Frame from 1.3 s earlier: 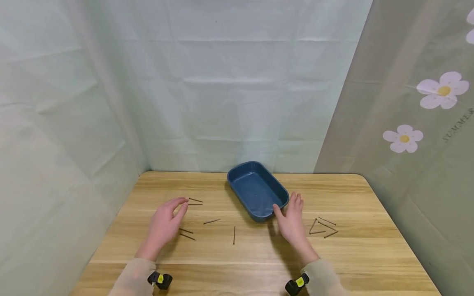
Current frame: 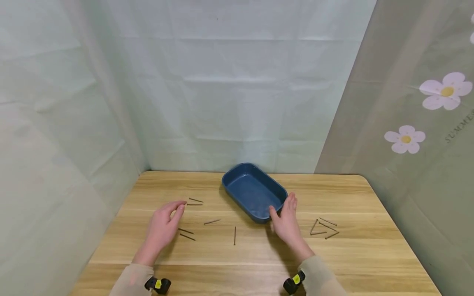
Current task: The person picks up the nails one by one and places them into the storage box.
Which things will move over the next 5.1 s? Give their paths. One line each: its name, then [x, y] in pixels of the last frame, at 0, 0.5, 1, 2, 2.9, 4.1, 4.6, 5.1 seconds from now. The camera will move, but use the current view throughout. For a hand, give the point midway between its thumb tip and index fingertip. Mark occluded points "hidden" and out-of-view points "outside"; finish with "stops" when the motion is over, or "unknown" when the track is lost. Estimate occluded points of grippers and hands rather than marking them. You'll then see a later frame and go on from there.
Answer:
left hand: [176, 204] [174, 205] [170, 209] [169, 213] [161, 218] [152, 219] stops
right hand: [274, 200] [273, 203] [279, 195] [287, 194] stops

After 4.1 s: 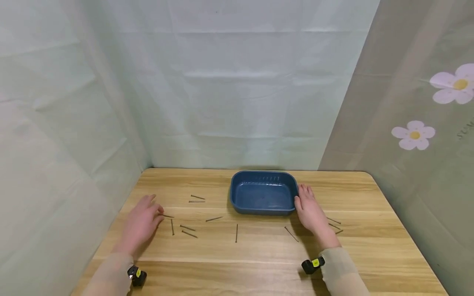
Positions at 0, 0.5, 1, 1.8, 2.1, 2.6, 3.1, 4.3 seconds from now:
thin dark metal nail: [167, 216] [169, 215] [169, 216] [168, 213] [173, 206] [195, 200] [222, 199] [249, 198]
left hand: [154, 216] [157, 217] [157, 217] [155, 214] [160, 208] [184, 202] [211, 200] [237, 198]

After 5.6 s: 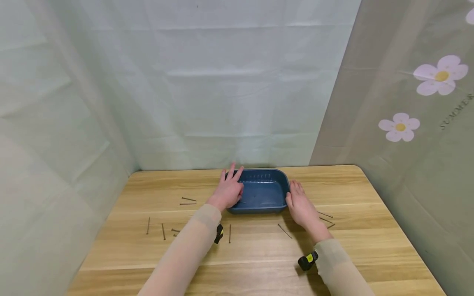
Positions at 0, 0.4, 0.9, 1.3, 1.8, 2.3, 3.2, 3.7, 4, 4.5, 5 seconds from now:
left hand: [231, 198] [233, 196] [234, 194] [230, 195] [214, 206] [195, 216] [140, 228] [134, 229] [135, 229] [136, 231] [133, 233]

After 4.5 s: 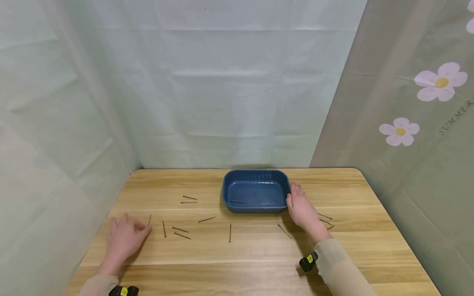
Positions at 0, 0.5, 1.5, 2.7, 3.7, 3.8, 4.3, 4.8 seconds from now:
thin dark metal nail: [150, 221] [151, 222] [150, 223] [150, 223] [155, 221] [156, 221] [163, 216] [166, 214]
left hand: [137, 228] [135, 230] [138, 234] [138, 235] [141, 229] [143, 229] [147, 227] [150, 226]

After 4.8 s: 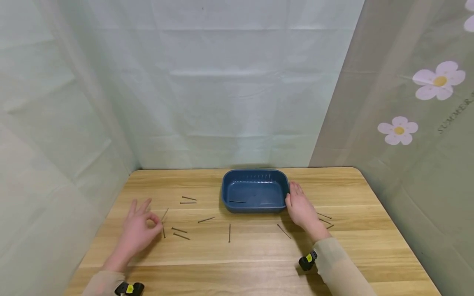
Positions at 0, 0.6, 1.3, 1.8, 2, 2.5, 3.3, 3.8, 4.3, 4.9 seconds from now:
thin dark metal nail: [164, 215] [176, 210] [196, 204] [207, 200] [211, 198] [218, 196] [231, 193] [238, 192] [239, 196] [238, 199]
left hand: [149, 227] [160, 222] [180, 214] [193, 211] [196, 209] [204, 208] [216, 200] [221, 198] stops

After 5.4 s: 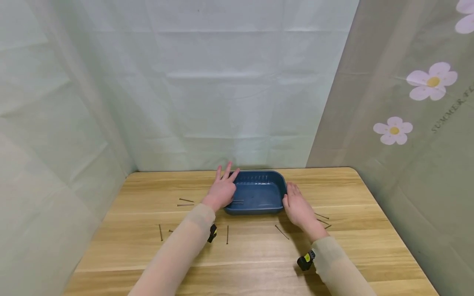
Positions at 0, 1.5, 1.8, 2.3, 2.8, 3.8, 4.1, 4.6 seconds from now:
left hand: [221, 199] [202, 206] [176, 219] [154, 234] [152, 237] [144, 243] stops

